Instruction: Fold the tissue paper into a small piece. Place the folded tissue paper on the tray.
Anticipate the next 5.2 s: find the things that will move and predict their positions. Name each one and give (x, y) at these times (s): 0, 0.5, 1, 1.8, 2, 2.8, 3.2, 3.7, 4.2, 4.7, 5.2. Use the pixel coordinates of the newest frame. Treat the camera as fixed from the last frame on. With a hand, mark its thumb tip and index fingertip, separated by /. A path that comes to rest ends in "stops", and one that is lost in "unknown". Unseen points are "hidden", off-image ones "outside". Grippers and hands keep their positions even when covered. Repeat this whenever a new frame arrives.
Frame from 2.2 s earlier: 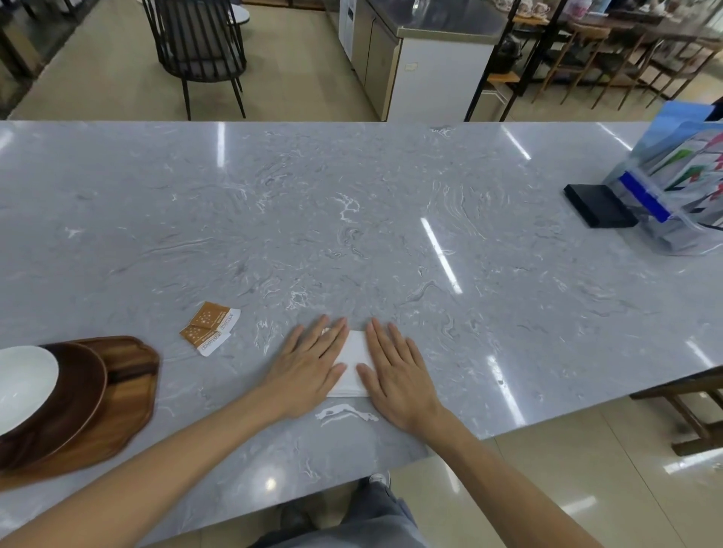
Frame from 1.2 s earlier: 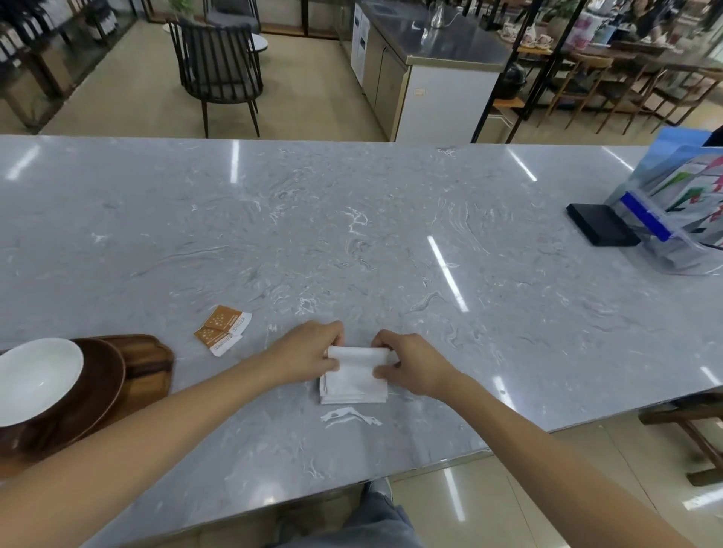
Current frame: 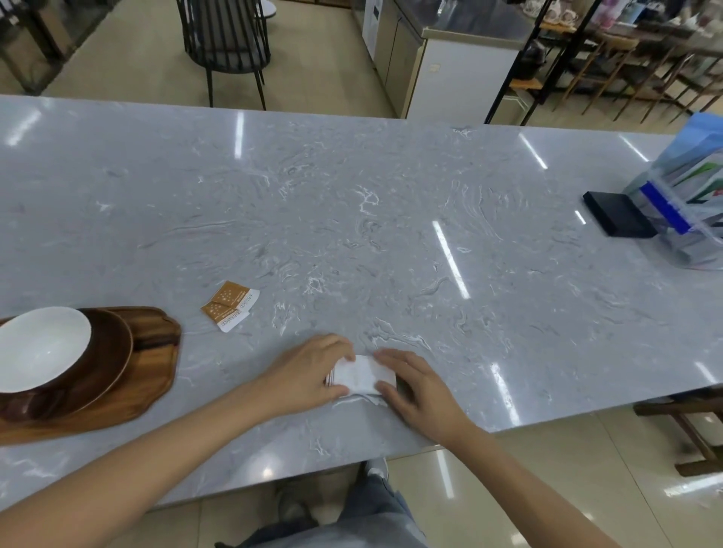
white tissue paper: (361, 375) (369, 380) (365, 335) (213, 420) (148, 472) outside outside outside outside outside outside
left hand: (347, 388)/(353, 359) (363, 393)/(348, 381) (370, 346)/(374, 287) (199, 412)/(205, 378) (103, 450)/(116, 427) outside outside outside outside outside outside
right hand: (380, 381)/(377, 352) (383, 385)/(388, 350) (377, 327)/(390, 297) (229, 446)/(220, 438) (148, 508)/(136, 493) outside outside outside outside outside outside

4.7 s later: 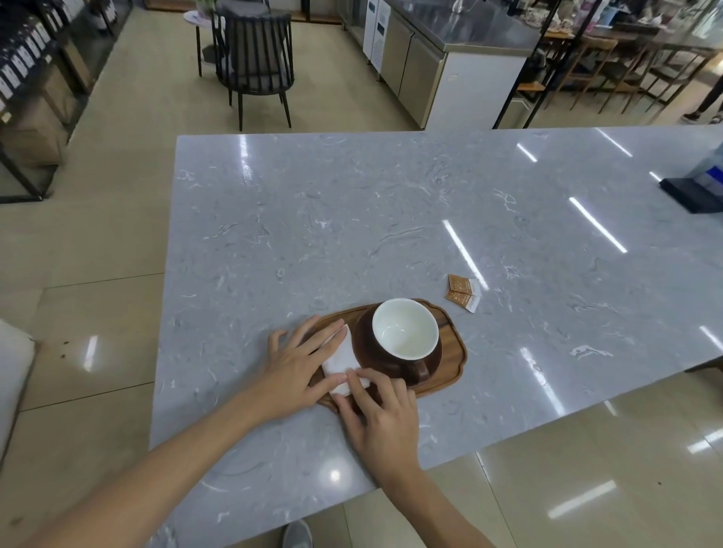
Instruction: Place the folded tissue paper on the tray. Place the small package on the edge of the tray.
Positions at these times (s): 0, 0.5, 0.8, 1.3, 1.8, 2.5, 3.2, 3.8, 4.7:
brown and white sugar packet: (463, 286) (463, 286) (463, 286) (463, 286) (465, 281) (467, 266) (472, 276) (511, 308) (455, 337)
brown and white sugar packet: (462, 301) (462, 301) (462, 301) (462, 301) (462, 301) (462, 301) (488, 294) (507, 316) (453, 343)
left hand: (344, 373)/(345, 329) (344, 354)/(353, 313) (375, 311)/(384, 277) (451, 278)/(447, 269) (468, 282)/(461, 263) (470, 268)/(471, 259) (473, 279)/(475, 272) (507, 307)/(509, 301) (472, 371)/(458, 347)
right hand: (338, 396)/(350, 373) (355, 390)/(360, 367) (444, 339)/(442, 328) (495, 286)/(491, 277) (475, 295)/(473, 279) (480, 269)/(478, 259) (492, 297)/(489, 287) (518, 313)/(512, 291) (456, 337)/(453, 320)

